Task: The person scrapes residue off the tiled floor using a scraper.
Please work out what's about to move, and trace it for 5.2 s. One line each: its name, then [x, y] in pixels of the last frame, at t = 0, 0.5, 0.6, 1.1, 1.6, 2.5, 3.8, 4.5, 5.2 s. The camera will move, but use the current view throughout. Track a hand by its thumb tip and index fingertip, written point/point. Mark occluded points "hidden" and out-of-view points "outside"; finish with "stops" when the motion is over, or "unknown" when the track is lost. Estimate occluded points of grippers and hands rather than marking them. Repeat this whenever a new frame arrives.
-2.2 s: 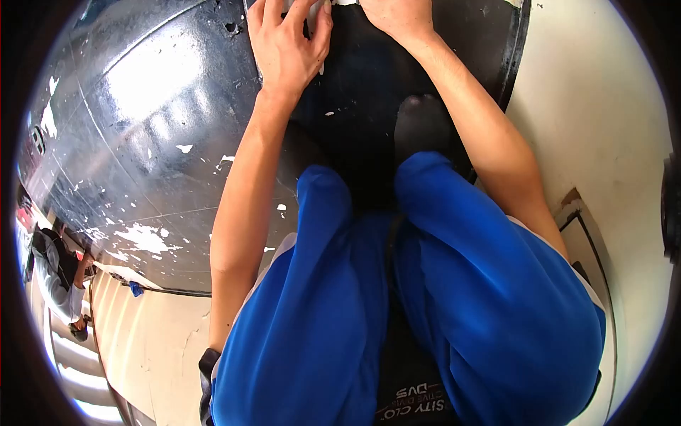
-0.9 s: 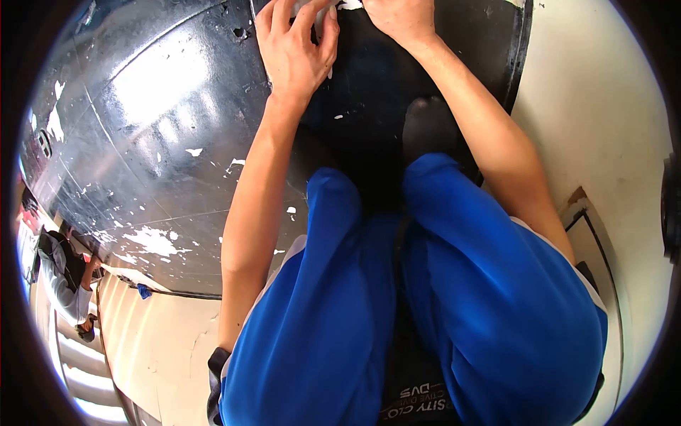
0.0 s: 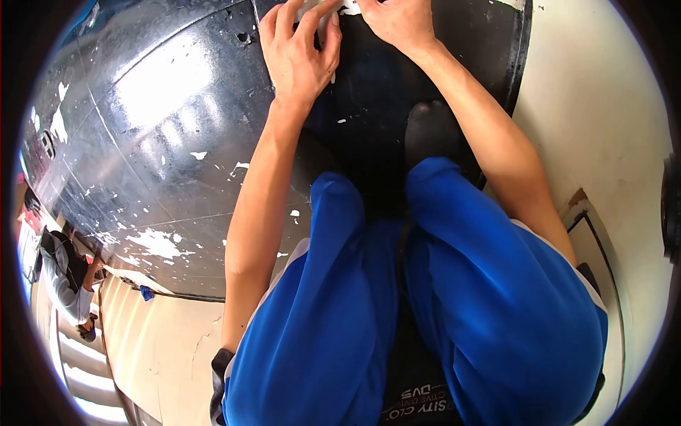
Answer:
metal scraper with wooden handle: hidden hidden hidden [448, 0] outside outside outside outside outside
left hand: [326, 19]/outside [357, 39]/[364, 18] [392, 66]/[406, 44] outside [394, 81]/[409, 64] [363, 69]/[378, 48] [296, 22]/[218, 26] [401, 20]/outside [242, 126]/[236, 106]
right hand: outside outside outside outside outside/[400, 3] [377, 5]/[391, 6] outside [384, 21]/[384, 14] outside

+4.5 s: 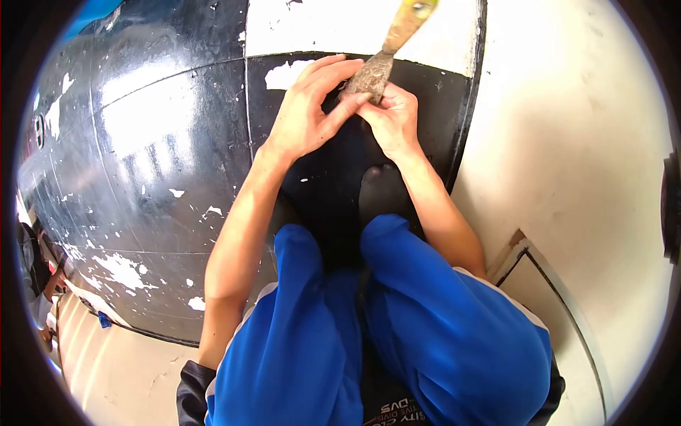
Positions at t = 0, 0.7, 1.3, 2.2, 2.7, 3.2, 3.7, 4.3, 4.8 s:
metal scraper with wooden handle: [387, 53] [410, 51] [417, 42] [387, 60] [358, 59] [348, 62] stops
left hand: [360, 96]/[360, 65] [220, 173]/[218, 154] [219, 175]/[216, 154] unknown
right hand: [347, 95]/[348, 89] [358, 55]/[362, 46] [387, 36]/[375, 32] [343, 75]/[343, 64] [345, 68]/[352, 63] [342, 63]/[340, 51] [344, 63]/[340, 54] stops

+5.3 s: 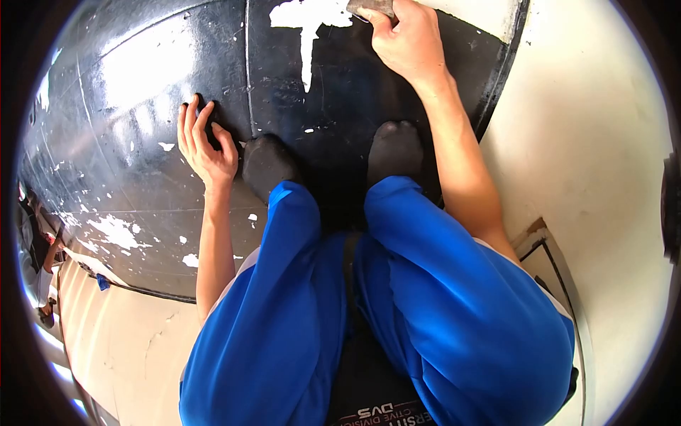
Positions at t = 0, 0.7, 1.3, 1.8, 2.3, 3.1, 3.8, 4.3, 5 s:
metal scraper with wooden handle: [372, 4] [372, 5] [371, 8] [368, 7] outside [379, 4] [300, 85] [306, 92] [318, 76]
right hand: [370, 2]/outside [367, 4]/outside [369, 5]/outside [371, 9]/outside [368, 18]/outside [366, 20]/[363, 12] [320, 63]/[280, 53] [336, 69]/[303, 55] [320, 63]/[305, 34]

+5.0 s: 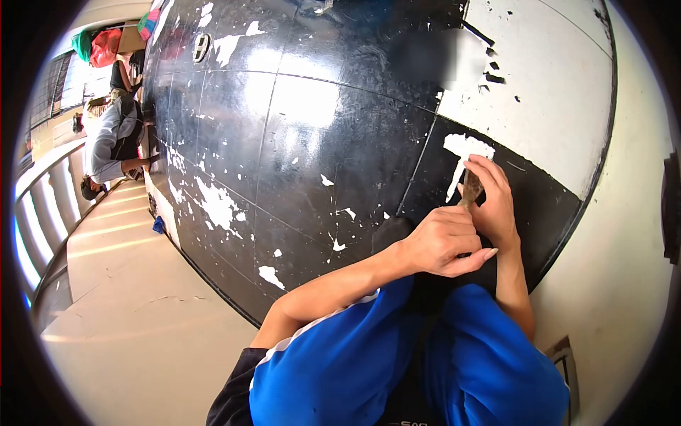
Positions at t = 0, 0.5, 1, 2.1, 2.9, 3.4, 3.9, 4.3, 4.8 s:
metal scraper with wooden handle: [469, 198] [463, 212] [469, 206] [470, 212] [470, 186] [465, 185] [465, 187] [463, 182] [463, 176]
left hand: [486, 248]/[471, 251] [485, 274]/[468, 271] [496, 260]/[468, 261] [490, 254]/[469, 261] [492, 225]/[472, 237] [480, 217]/[462, 229] [481, 222]/[460, 232] [480, 214]/[461, 227] [475, 206]/[456, 219]
right hand: [468, 189]/[467, 168] [441, 199]/[461, 204] [448, 191]/[466, 198] [453, 194]/[466, 199] [454, 176]/[469, 178] [451, 175]/[464, 176] [451, 175]/[465, 176] [446, 174]/[461, 174] [449, 170]/[463, 172]

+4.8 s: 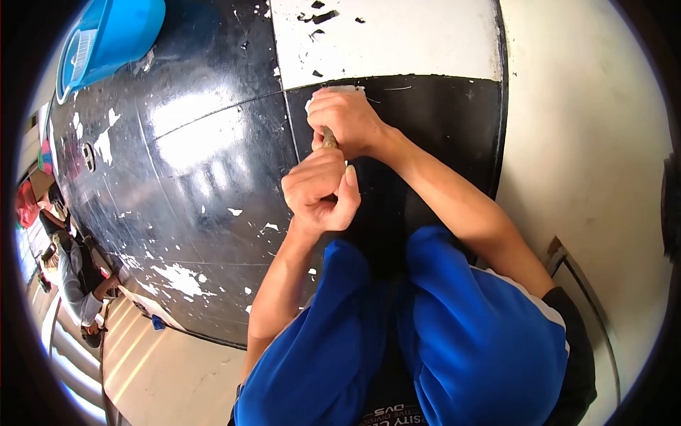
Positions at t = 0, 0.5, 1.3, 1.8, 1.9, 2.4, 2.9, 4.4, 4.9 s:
metal scraper with wooden handle: [329, 141] [333, 147] [336, 144] [340, 148] [336, 143] [335, 138] [343, 145] stops
left hand: [349, 168]/[337, 194] [347, 174]/[344, 198] [352, 173]/[347, 194] [355, 173]/[350, 196] [352, 169]/[346, 193] [351, 166]/[347, 192] [357, 171]/[353, 195] [361, 175]/[355, 199] [363, 172]/[354, 194]
right hand: [320, 139]/[334, 132] [325, 139]/[336, 134] [329, 136]/[342, 131] [330, 137]/[340, 133] [329, 134]/[339, 129] [329, 132]/[339, 128] [335, 134]/[346, 131] [335, 138]/[347, 133] [337, 133]/[349, 129]

